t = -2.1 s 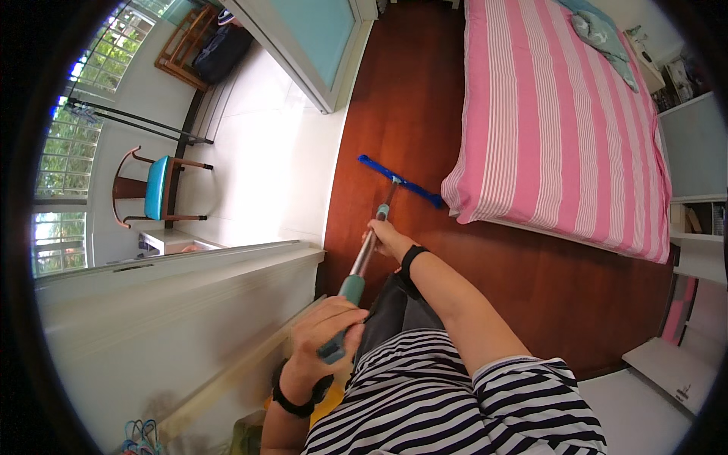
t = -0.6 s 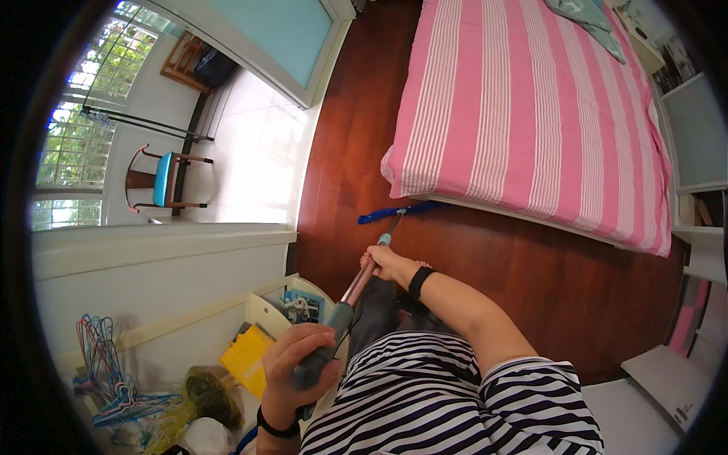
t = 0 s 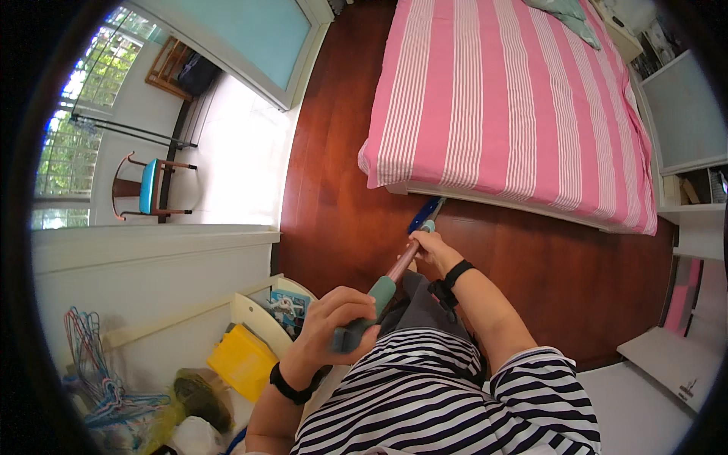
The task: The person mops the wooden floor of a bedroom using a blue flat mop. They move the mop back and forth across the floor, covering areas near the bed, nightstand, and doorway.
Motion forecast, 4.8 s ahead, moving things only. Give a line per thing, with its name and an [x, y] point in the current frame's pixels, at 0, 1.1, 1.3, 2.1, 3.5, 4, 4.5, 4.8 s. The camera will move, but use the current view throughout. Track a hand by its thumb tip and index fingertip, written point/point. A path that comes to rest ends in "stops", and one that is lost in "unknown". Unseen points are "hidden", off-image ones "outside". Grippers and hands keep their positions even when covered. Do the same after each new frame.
blue flat mop with teal-grip metal pole: [427, 227] [475, 268] [521, 270] [575, 274] [611, 287] [632, 275] [632, 301] [632, 317]
left hand: [375, 325]/[371, 313] [512, 371]/[517, 371] [560, 368]/[565, 368] [577, 372]/[583, 369] [640, 364]/[633, 364] [650, 345]/[646, 343] [649, 361]/[651, 358] [649, 365]/[650, 363]
right hand: [408, 235]/[410, 239] [431, 270]/[432, 270] [468, 271]/[467, 273] [532, 275]/[531, 276] [559, 285]/[556, 286] [591, 272]/[588, 274] [593, 290]/[591, 293] [594, 302]/[591, 304]

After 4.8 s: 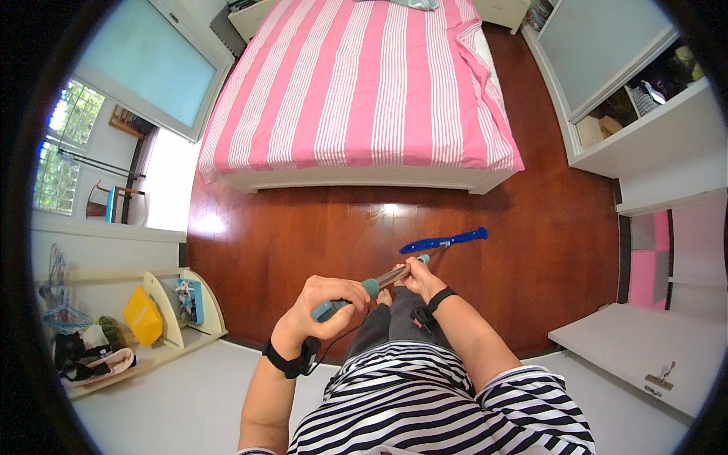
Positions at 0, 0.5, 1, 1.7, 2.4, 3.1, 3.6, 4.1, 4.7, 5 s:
blue flat mop with teal-grip metal pole: [422, 259] [412, 235] [483, 228] [522, 234] [549, 209] [573, 209] [588, 202] [585, 183] [567, 105] [567, 94]
left hand: [349, 308]/[357, 306] [400, 321]/[409, 315] [521, 298]/[532, 288] [532, 301]/[541, 293] [589, 256]/[592, 249] [627, 265]/[615, 260] [651, 246]/[647, 239] [654, 213]/[655, 214] [634, 118]/[636, 117] [632, 111]/[632, 110]
right hand: [405, 258]/[402, 261] [383, 238]/[381, 243] [436, 246]/[433, 251] [481, 243]/[482, 245] [502, 229]/[501, 232] [527, 234]/[527, 239] [551, 220]/[554, 219] [548, 212]/[547, 215] [539, 138]/[540, 140] [542, 124]/[545, 125]

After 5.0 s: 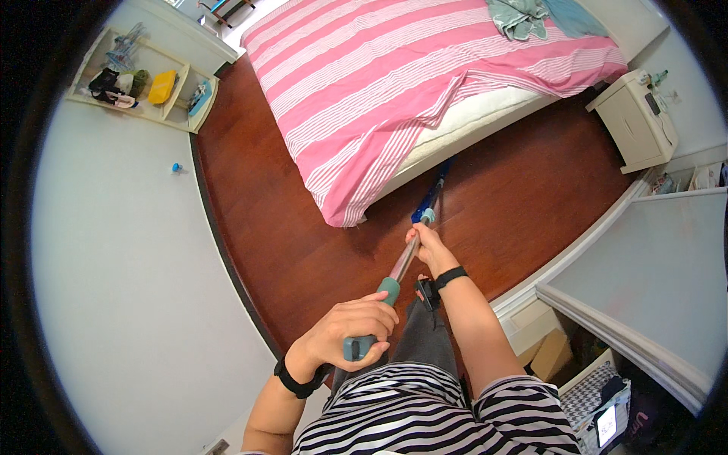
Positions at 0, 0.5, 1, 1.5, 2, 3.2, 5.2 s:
blue flat mop with teal-grip metal pole: [427, 217] [409, 251] [344, 249] [425, 178] [512, 128] [525, 154] [607, 115]
left hand: [384, 342]/[380, 342] [315, 338]/[319, 336] [278, 363]/[271, 361] [440, 258]/[433, 256] [585, 178]/[586, 167] [514, 178]/[518, 135] [633, 116]/[633, 114]
right hand: [413, 222]/[413, 227] [403, 247]/[403, 249] [345, 252]/[344, 255] [396, 202]/[396, 205] [472, 158]/[473, 165] [490, 178]/[493, 179] [574, 136]/[576, 138]

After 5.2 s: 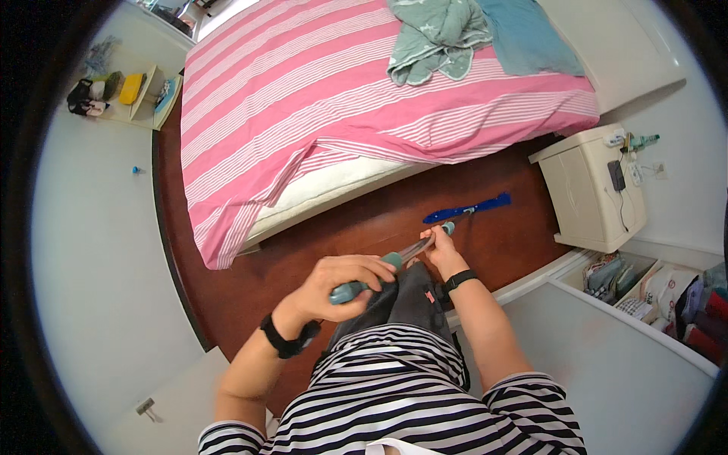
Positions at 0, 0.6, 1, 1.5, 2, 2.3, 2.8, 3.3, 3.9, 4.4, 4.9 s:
blue flat mop with teal-grip metal pole: [447, 229] [386, 217] [437, 200] [535, 174] [565, 158] [562, 158] [531, 168] [470, 188] [539, 144] [558, 143] [526, 164]
left hand: [372, 297]/[376, 294] [342, 333]/[339, 332] [491, 302]/[491, 297] [595, 262]/[600, 256] [594, 232]/[596, 225] [581, 214]/[588, 207] [544, 235]/[550, 225] [446, 278]/[454, 265] [540, 191]/[546, 183] [576, 180]/[580, 172] [542, 227]/[548, 220]
right hand: [433, 225]/[431, 231] [372, 224]/[373, 229] [402, 217]/[403, 221] [491, 191]/[491, 196] [531, 168]/[531, 171] [532, 168]/[533, 171] [509, 183]/[509, 187] [447, 207]/[448, 210] [510, 163]/[510, 164] [536, 158]/[537, 160] [507, 178]/[508, 179]

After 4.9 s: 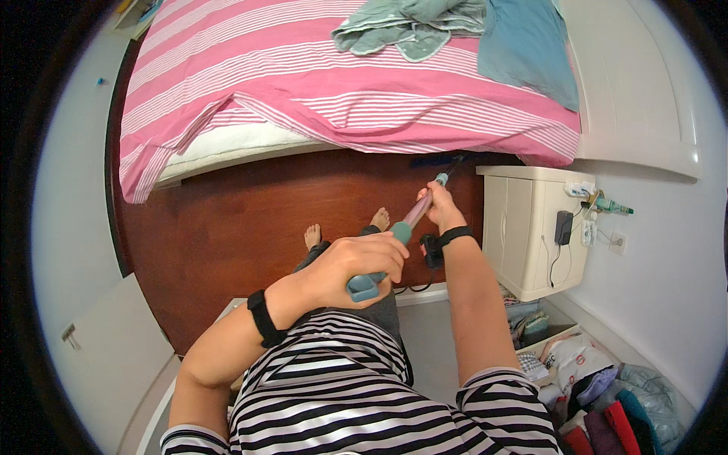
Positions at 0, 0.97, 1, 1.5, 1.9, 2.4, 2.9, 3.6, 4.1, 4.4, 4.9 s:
blue flat mop with teal-grip metal pole: [440, 180] [395, 212] [398, 211] [421, 212] [421, 227] [460, 203] [394, 225] [448, 228] [390, 254] [423, 247] [435, 261]
left hand: [388, 282]/[396, 279] [293, 306]/[293, 308] [298, 307]/[300, 309] [352, 319]/[362, 319] [332, 317]/[342, 315] [392, 272]/[396, 270] [284, 303]/[286, 303] [377, 291]/[382, 289] [282, 312]/[287, 313] [328, 304]/[334, 302] [360, 314]/[363, 313]
right hand: [428, 183]/[430, 184] [375, 206]/[378, 209] [377, 206]/[379, 208] [398, 203]/[399, 207] [395, 218]/[399, 220] [446, 197]/[441, 203] [376, 216]/[376, 220] [440, 222]/[435, 225] [377, 240]/[371, 244] [405, 235]/[402, 240] [423, 252]/[420, 256]

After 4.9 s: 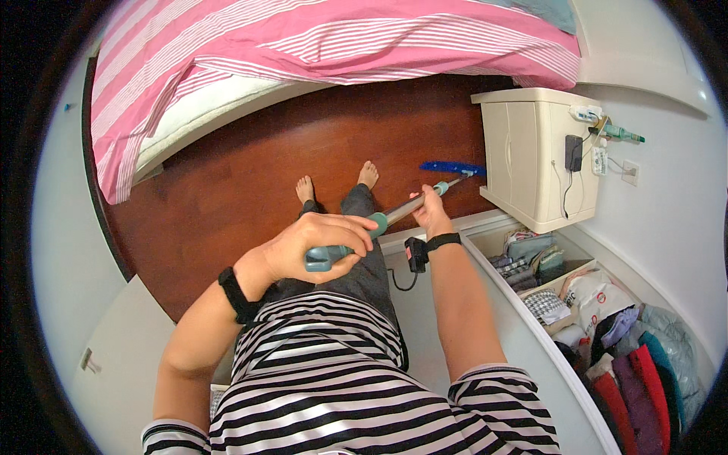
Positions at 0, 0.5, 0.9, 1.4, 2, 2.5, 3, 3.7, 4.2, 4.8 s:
blue flat mop with teal-grip metal pole: [439, 189] [396, 200] [467, 192] [424, 219] [444, 246] [528, 247] [520, 249] [365, 249] [415, 241] [471, 182]
left hand: [354, 257]/[359, 256] [267, 253]/[274, 248] [398, 239]/[406, 234] [342, 268]/[347, 264] [387, 288]/[385, 278] [510, 305]/[521, 295] [518, 292]/[528, 292] [356, 265]/[365, 267] [319, 338]/[365, 358] [361, 242]/[379, 239]
right hand: [424, 184]/[421, 190] [369, 186]/[367, 193] [438, 183]/[434, 187] [401, 197]/[396, 202] [414, 211]/[409, 213] [497, 222]/[493, 223] [489, 220]/[484, 223] [368, 205]/[359, 204] [389, 193]/[387, 202] [432, 157]/[429, 168]

